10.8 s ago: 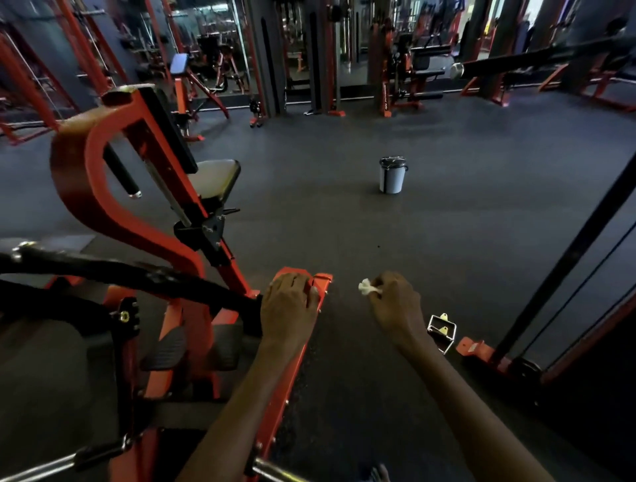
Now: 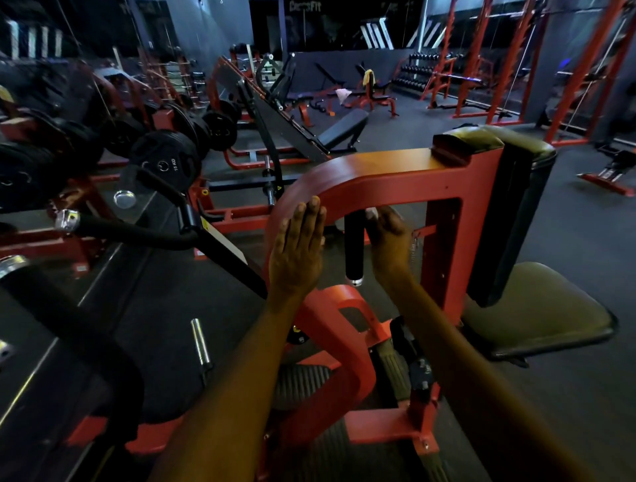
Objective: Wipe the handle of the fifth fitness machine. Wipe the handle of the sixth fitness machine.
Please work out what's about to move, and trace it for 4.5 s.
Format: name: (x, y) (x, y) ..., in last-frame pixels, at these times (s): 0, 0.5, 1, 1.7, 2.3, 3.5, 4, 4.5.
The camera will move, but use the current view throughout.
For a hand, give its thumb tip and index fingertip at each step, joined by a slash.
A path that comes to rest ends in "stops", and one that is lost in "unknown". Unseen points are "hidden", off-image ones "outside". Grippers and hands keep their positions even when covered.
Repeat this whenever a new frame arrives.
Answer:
small crumpled white wipe: hidden hidden (422, 289) outside outside outside (577, 164) (463, 144)

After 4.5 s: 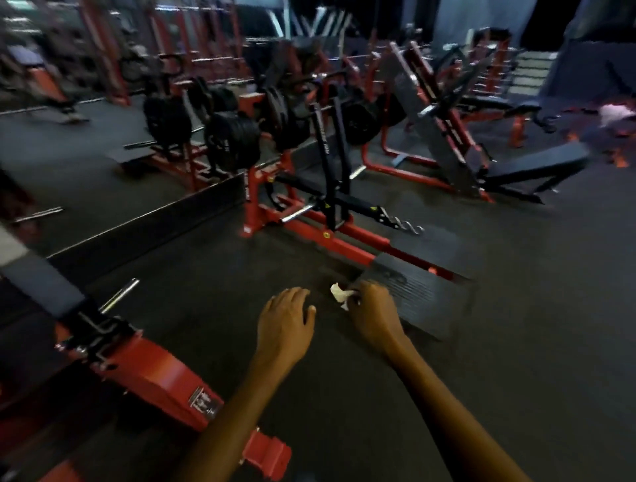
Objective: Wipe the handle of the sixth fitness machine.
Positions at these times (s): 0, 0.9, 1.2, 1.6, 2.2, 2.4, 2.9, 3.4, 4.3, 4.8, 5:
small crumpled white wipe: (341, 295) (186, 195) (122, 177) (34, 168) outside outside outside outside outside outside outside
left hand: (313, 302)/(306, 283) (172, 198)/(160, 196) (112, 190)/(99, 189) (22, 186)/(3, 185) outside outside outside outside stops
right hand: (352, 297)/(347, 293) (188, 194)/(188, 197) (127, 178)/(127, 179) (38, 167)/(31, 167) outside outside outside outside outside outside outside

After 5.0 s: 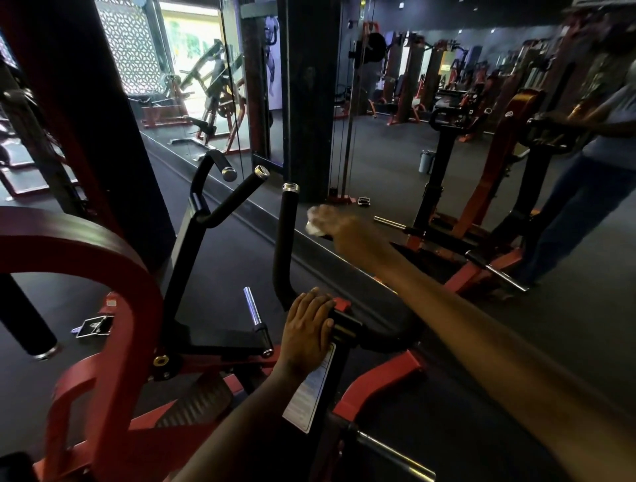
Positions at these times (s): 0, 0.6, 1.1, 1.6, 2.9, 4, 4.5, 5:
small crumpled white wipe: (314, 223) (322, 224) (357, 215) (430, 275) (405, 238) (420, 250) (413, 262) (408, 288)
right hand: (336, 229)/(317, 217) (347, 230)/(320, 217) (353, 214)/(348, 213) (433, 287)/(416, 281) (424, 256)/(407, 236) (437, 266)/(435, 247) (422, 276)/(412, 257) (417, 316)/(402, 300)

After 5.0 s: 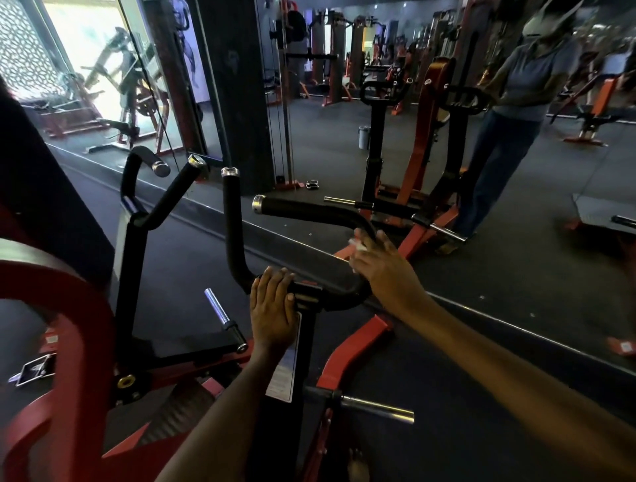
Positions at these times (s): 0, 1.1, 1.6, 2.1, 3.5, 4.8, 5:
small crumpled white wipe: (358, 246) (379, 247) (394, 259) (373, 257) (348, 284) (353, 277) hidden
right hand: (369, 270)/(354, 258) (384, 270)/(381, 249) (399, 270)/(400, 254) (375, 273)/(371, 257) (353, 301)/(352, 285) (362, 287)/(352, 278) (323, 298)/(316, 282)

